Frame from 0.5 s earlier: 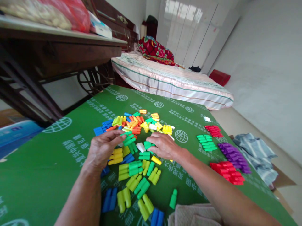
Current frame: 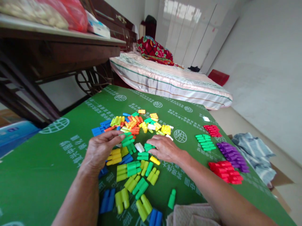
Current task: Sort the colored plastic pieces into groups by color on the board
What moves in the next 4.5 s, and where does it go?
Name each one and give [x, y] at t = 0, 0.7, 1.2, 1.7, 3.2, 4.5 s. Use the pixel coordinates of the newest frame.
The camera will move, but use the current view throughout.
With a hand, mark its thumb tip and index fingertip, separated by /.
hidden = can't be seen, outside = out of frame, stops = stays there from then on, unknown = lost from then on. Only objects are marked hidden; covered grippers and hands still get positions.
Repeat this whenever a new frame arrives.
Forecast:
green ridged plastic piece: [127, 139] [127, 139] [127, 139] [127, 139] [211, 141] [212, 140]
right hand: [149, 153]/[148, 148] [151, 153]/[149, 147] [151, 152]/[149, 148] [149, 153]/[147, 148] [216, 146]/[209, 139] [215, 145]/[208, 136]

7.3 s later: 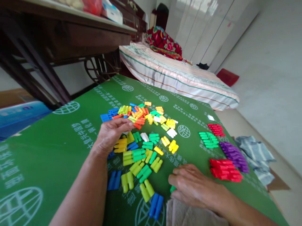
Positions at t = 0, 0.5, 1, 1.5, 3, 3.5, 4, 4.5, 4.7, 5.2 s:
single green plastic peg: [173, 188] [185, 180] [215, 146] [217, 144] [217, 144] [216, 144] hidden hidden hidden hidden
green multi-peg plastic block: [139, 154] [139, 154] [139, 154] [139, 154] [139, 154] [139, 154] [139, 154] [139, 154] [140, 159] [153, 152]
right hand: [176, 195]/[176, 191] [188, 184]/[190, 185] [217, 150]/[216, 150] [220, 147]/[219, 146] [220, 147]/[219, 145] [221, 145]/[221, 145] [184, 152]/[183, 153] [141, 165]/[143, 160] [142, 166]/[142, 161] [153, 158]/[152, 152]

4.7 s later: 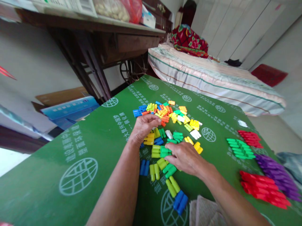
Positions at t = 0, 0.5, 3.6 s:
green multi-peg plastic block: [166, 151] [178, 147] [192, 166]
right hand: [167, 157]/[167, 154] [178, 153]/[177, 147] [194, 178]/[193, 167]

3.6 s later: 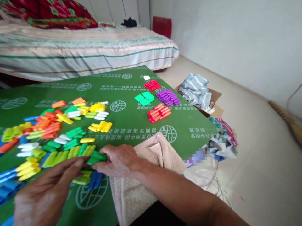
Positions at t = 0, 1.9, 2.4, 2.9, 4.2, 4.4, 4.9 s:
green multi-peg plastic block: [97, 158] [96, 162] [98, 166] [98, 163] [94, 173] stops
right hand: [91, 169]/[99, 157] [100, 167]/[97, 163] [101, 173]/[93, 156] [97, 175]/[96, 160] [104, 175]/[96, 166] [104, 176]/[96, 167] [103, 178]/[99, 168]

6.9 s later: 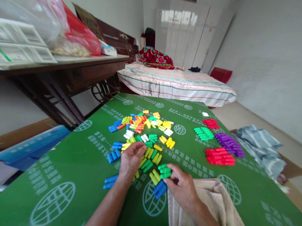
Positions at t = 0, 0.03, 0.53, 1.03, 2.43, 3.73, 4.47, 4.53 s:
small green plastic piece: hidden hidden hidden hidden [202, 136] [203, 136] [189, 144] [188, 148]
right hand: [167, 179]/[165, 168] [167, 179]/[165, 168] [167, 180]/[166, 169] [166, 176]/[165, 166] [206, 139]/[200, 136] [208, 138]/[201, 135] [187, 144]/[187, 143] [186, 146]/[186, 146]

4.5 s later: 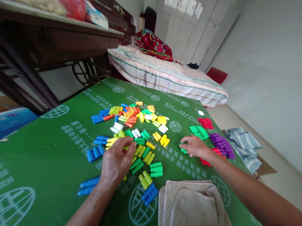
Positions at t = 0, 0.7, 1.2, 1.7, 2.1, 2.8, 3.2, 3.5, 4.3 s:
small green plastic piece: [184, 148] [189, 141] [198, 136] stops
green double-peg plastic piece: [137, 166] [137, 166] [137, 166] [137, 166] [137, 166] [137, 166] [137, 166] [134, 171] [193, 126]
right hand: [180, 146]/[180, 145] [192, 144]/[188, 142] [203, 138]/[198, 136] [203, 137]/[198, 135] [204, 137]/[198, 133] [162, 179]/[162, 175] [154, 176]/[156, 172] [145, 170]/[142, 173] [197, 129]/[193, 125]

